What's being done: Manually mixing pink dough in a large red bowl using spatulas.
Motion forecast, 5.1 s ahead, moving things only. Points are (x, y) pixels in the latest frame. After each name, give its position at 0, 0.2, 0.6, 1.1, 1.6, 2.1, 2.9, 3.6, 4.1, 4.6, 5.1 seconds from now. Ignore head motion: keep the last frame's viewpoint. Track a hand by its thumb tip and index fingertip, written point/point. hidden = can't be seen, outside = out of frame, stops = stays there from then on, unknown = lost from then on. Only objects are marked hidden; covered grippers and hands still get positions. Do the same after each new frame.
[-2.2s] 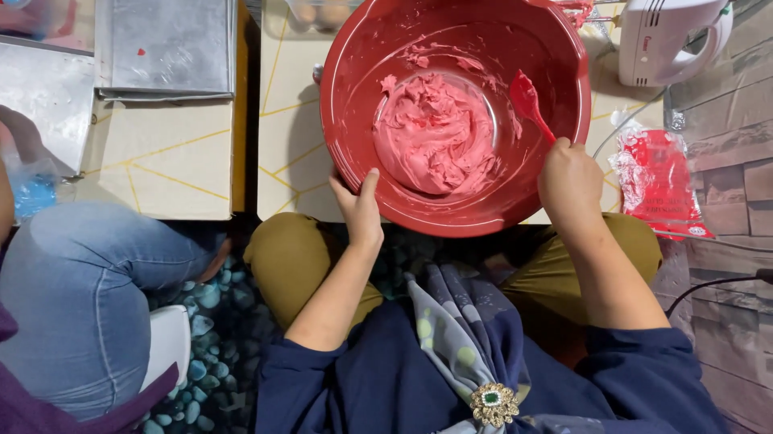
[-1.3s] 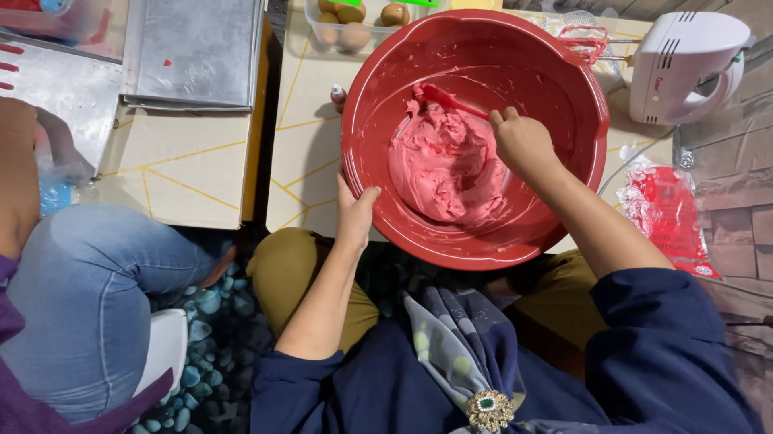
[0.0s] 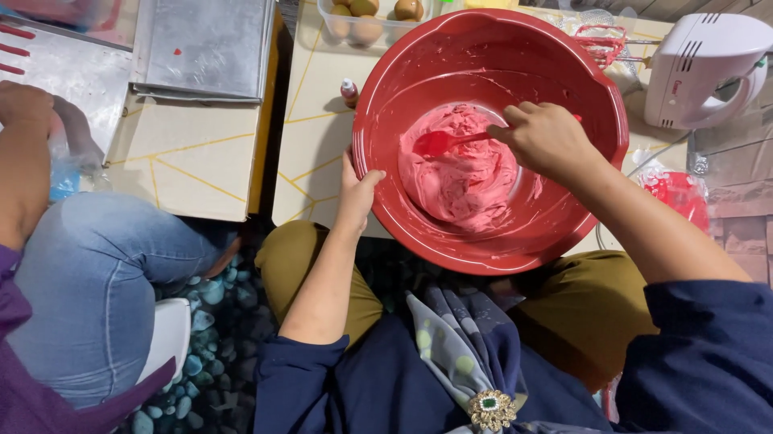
red spatula: (473, 137) (523, 141) (543, 132) (492, 127) (552, 178) (564, 158) (470, 204) (528, 165) (546, 143) (537, 148) (552, 148)
right hand: (512, 137)/(503, 135) (564, 164)/(555, 152) (569, 165)/(566, 161) (533, 145)/(519, 135) (604, 197)/(580, 184) (610, 160)/(606, 176) (495, 221)/(494, 212) (557, 197)/(549, 202) (569, 178)/(554, 183) (568, 178)/(572, 179) (580, 177)/(571, 188)

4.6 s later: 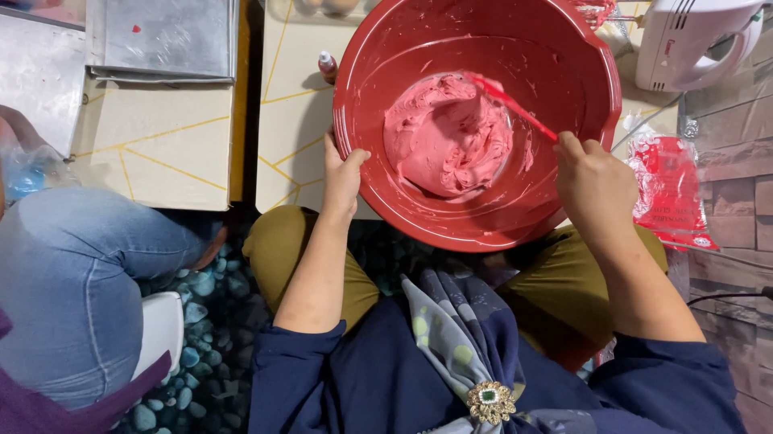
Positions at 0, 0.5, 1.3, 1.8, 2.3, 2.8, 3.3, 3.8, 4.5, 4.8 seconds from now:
red spatula: (529, 118) (545, 117) (540, 179) (467, 159) (434, 165) (517, 138) (462, 205) (503, 129) (475, 168) (508, 128)
left hand: (364, 152)/(348, 122) (364, 152)/(348, 122) (367, 151)/(350, 122) (375, 153)/(348, 118) (374, 153)/(349, 118) (368, 153)/(351, 122) (378, 168)/(347, 141) (386, 181)/(353, 159) stops
right hand: (562, 148)/(566, 149) (575, 146)/(566, 158) (576, 172)/(564, 179) (497, 167)/(487, 164) (468, 191)/(461, 180) (552, 158)/(567, 179) (493, 226)/(486, 209) (527, 154)/(525, 151) (509, 188)/(507, 179) (536, 152)/(537, 146)

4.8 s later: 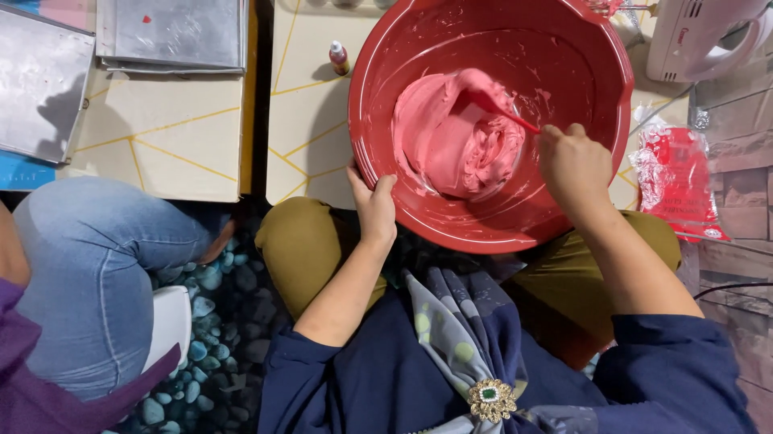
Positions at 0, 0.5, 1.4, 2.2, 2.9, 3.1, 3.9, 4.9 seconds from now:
red spatula: (517, 119) (562, 116) (539, 120) (550, 115) (503, 161) (521, 110) (556, 140) (504, 146)
left hand: (399, 173)/(363, 150) (381, 170)/(360, 145) (388, 166)/(356, 140) (389, 166)/(355, 140) (389, 165)/(356, 141) (388, 167)/(356, 141) (380, 169)/(359, 144) (388, 166)/(355, 140)
right hand: (544, 143)/(546, 137) (586, 147)/(603, 159) (554, 144)/(553, 138) (572, 161)/(571, 136) (524, 182)/(508, 163) (545, 162)/(535, 134) (602, 177)/(594, 176) (542, 176)/(529, 153)

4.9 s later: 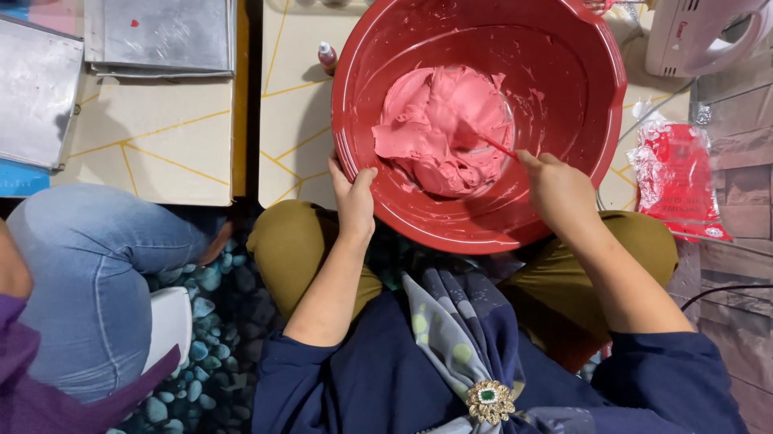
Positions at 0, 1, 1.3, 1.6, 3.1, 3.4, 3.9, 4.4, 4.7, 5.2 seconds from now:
red spatula: (498, 146) (536, 204) (485, 184) (505, 152) (492, 136) (455, 158) (562, 152) (500, 161) (499, 128) (521, 117)
right hand: (536, 177)/(523, 154) (564, 220)/(563, 215) (503, 203)/(504, 189) (527, 180)/(526, 158) (535, 154)/(520, 143) (486, 175)/(474, 172) (607, 141)/(621, 157) (520, 171)/(510, 159) (524, 143)/(517, 130) (560, 136)/(542, 125)

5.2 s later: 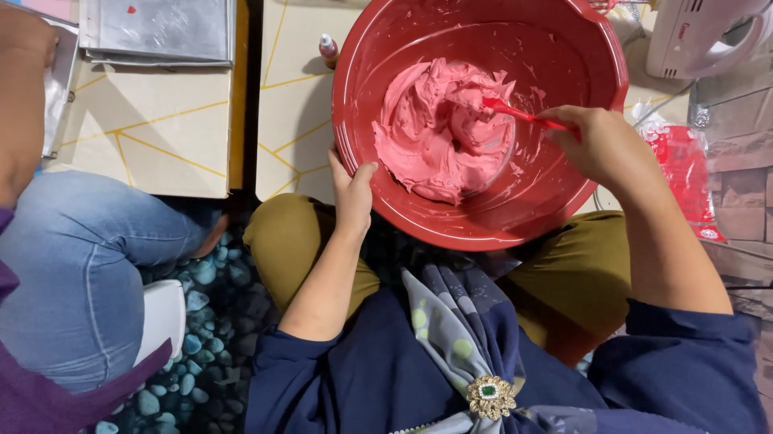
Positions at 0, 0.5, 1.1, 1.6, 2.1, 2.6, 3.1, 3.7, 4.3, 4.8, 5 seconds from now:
red spatula: (521, 115) (461, 134) (534, 80) (489, 65) (457, 122) (525, 86) (488, 63) (480, 114) (542, 94) (485, 59) (472, 80)
pink dough: (443, 130) (443, 133) (445, 124) (449, 120) (441, 132) (442, 126) (454, 126) (462, 133) (462, 128) (459, 123) (456, 138)
left hand: (370, 164)/(349, 137) (371, 163)/(350, 136) (358, 140)/(349, 113) (356, 85)/(365, 52) (366, 45)/(365, 22) (423, 218)/(366, 191) (385, 170)/(344, 128) (380, 112)/(344, 45) (385, 163)/(347, 133) (367, 114)/(365, 62) (363, 109)/(363, 63)
right hand: (559, 134)/(541, 123) (491, 130)/(478, 133) (575, 96)/(557, 87) (506, 68)/(499, 65) (483, 114)/(469, 114) (556, 113)/(547, 99) (521, 69)/(505, 64) (513, 121)/(502, 114) (568, 116)/(561, 114) (513, 60)/(500, 54) (470, 93)/(477, 90)

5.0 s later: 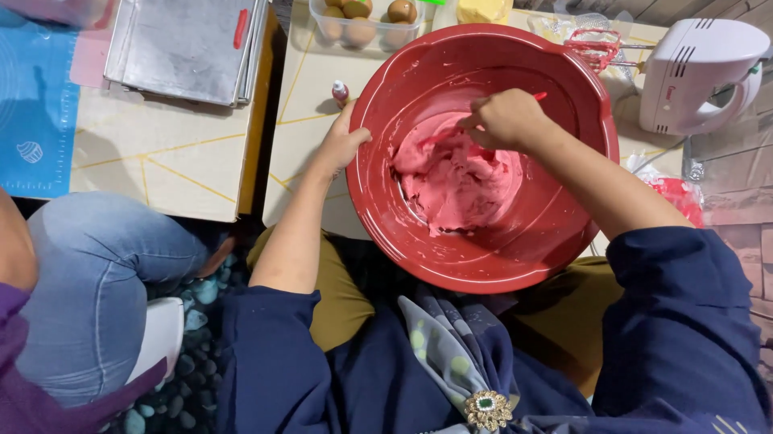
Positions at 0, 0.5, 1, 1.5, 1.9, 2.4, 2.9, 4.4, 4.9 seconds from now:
large red mixing bowl: (482, 158) (478, 154) (481, 154) (480, 153) (479, 147) stops
red spatula: (473, 121) (534, 154) (501, 117) (512, 133) (504, 114) (453, 161) (551, 136) (557, 190) (449, 190)
pink dough: (457, 172) (456, 170) (458, 162) (455, 166) (454, 162) (450, 159) stops
left hand: (370, 141)/(372, 100) (341, 141)/(309, 111) (400, 244)/(350, 200) (364, 185)/(312, 149) (372, 182)/(342, 151) (360, 155)/(352, 121) (367, 153)/(355, 134) (367, 160)/(356, 136) (376, 159)/(353, 134)
right hand: (471, 132)/(477, 130) (571, 169)/(563, 158) (532, 131)/(518, 119) (547, 155)/(536, 141) (533, 128)/(519, 125) (485, 155)/(453, 160) (600, 175)/(584, 159) (597, 191)/(598, 198) (475, 203)/(479, 206)

